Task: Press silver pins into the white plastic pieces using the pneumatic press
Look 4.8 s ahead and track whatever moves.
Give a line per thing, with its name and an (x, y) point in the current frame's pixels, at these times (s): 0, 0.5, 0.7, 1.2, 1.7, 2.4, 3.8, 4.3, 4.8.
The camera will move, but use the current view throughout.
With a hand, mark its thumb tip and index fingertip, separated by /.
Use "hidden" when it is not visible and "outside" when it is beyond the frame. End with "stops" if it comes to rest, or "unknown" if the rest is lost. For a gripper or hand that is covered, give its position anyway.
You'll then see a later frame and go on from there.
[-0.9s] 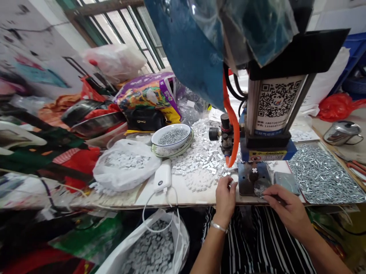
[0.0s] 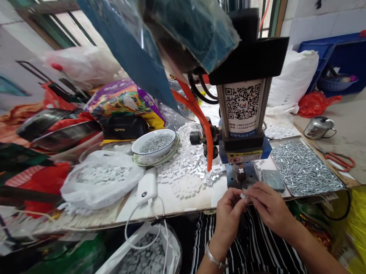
small white plastic piece: (243, 196) (243, 192) (241, 190) (246, 172) (240, 169) (238, 168) (239, 169) (240, 168) (236, 167)
left hand: (248, 199)/(246, 197) (246, 195)/(243, 195) (245, 193)/(243, 194) (240, 173)/(240, 170) (243, 171)/(242, 170) (244, 171)/(242, 169) (244, 171)/(244, 168) (245, 171)/(244, 168) (243, 163)/(241, 169)
right hand: (253, 197)/(242, 196) (251, 197)/(242, 189) (250, 197)/(240, 189) (250, 175)/(248, 172) (244, 170)/(239, 170) (248, 173)/(238, 171) (271, 191)/(267, 185) (272, 191)/(267, 185) (286, 177)/(285, 173)

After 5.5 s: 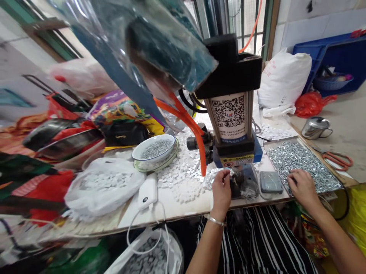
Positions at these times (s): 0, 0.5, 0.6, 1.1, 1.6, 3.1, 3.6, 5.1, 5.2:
left hand: (229, 175)/(230, 173) (230, 177)/(229, 176) (235, 181)/(232, 180) (239, 176)/(236, 174) (239, 194)/(239, 189) (244, 193)/(245, 199) (249, 197)/(247, 199) (243, 204)/(243, 197) (241, 201)/(241, 196)
right hand: (289, 177)/(288, 179) (291, 175)/(290, 177) (288, 176)/(288, 178) (282, 180)/(282, 182) (271, 186)/(270, 184) (250, 191)/(249, 192) (249, 191)/(249, 196) (246, 195)/(243, 199) (246, 197)/(239, 200)

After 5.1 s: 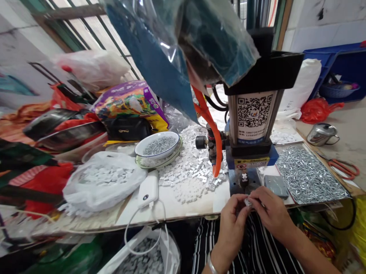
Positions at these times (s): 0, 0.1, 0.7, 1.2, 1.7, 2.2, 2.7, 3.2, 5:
small white plastic piece: (248, 202) (247, 201) (251, 180) (245, 174) (243, 174) (244, 173) (243, 174) (248, 180) (244, 175)
left hand: (249, 207)/(249, 201) (248, 205)/(248, 199) (242, 179)/(241, 175) (247, 176)/(246, 175) (249, 177)/(247, 174) (248, 175)/(249, 175) (249, 176)/(248, 174) (247, 170)/(246, 177) (222, 191)/(222, 184)
right hand: (253, 199)/(250, 203) (253, 201)/(246, 203) (254, 183)/(251, 181) (249, 175)/(245, 175) (251, 177)/(241, 175) (277, 197)/(271, 191) (282, 199)/(276, 191) (289, 179)/(287, 173) (286, 173)/(281, 167)

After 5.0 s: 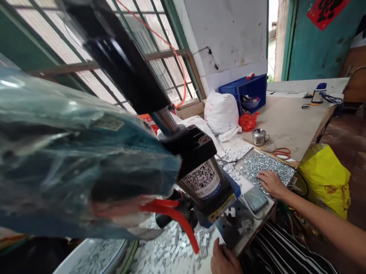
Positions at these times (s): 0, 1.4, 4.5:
right hand: (262, 182)/(256, 178) (254, 184)/(253, 186) (280, 180)/(276, 168)

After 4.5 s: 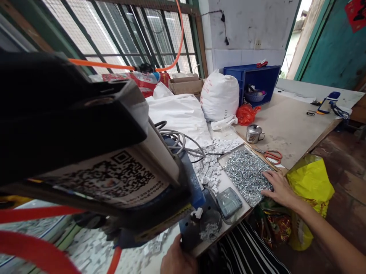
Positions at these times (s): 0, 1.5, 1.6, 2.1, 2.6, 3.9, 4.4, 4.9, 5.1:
right hand: (261, 187)/(261, 173) (268, 189)/(267, 182) (265, 191)/(263, 182) (257, 176)/(252, 172) (255, 200)/(248, 193) (244, 171)/(242, 173) (256, 197)/(254, 198) (259, 190)/(258, 191) (260, 190)/(259, 189)

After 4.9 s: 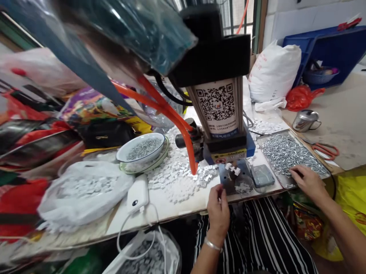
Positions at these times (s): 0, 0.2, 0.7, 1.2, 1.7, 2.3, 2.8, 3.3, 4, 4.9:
left hand: (223, 191)/(224, 186) (237, 194)/(240, 189) (238, 190)/(243, 192) (240, 191)/(243, 192) (239, 190)/(243, 192) (241, 193)/(243, 199) (214, 172)/(218, 171) (214, 172)/(216, 169) (229, 200)/(229, 197) (236, 187)/(237, 191)
right hand: (291, 172)/(290, 173) (293, 171)/(291, 171) (263, 188)/(261, 187) (252, 188)/(251, 190) (247, 183)/(248, 187) (241, 193)/(238, 194) (248, 198)/(248, 201) (249, 197)/(248, 199) (233, 202)/(224, 202) (239, 193)/(229, 190)

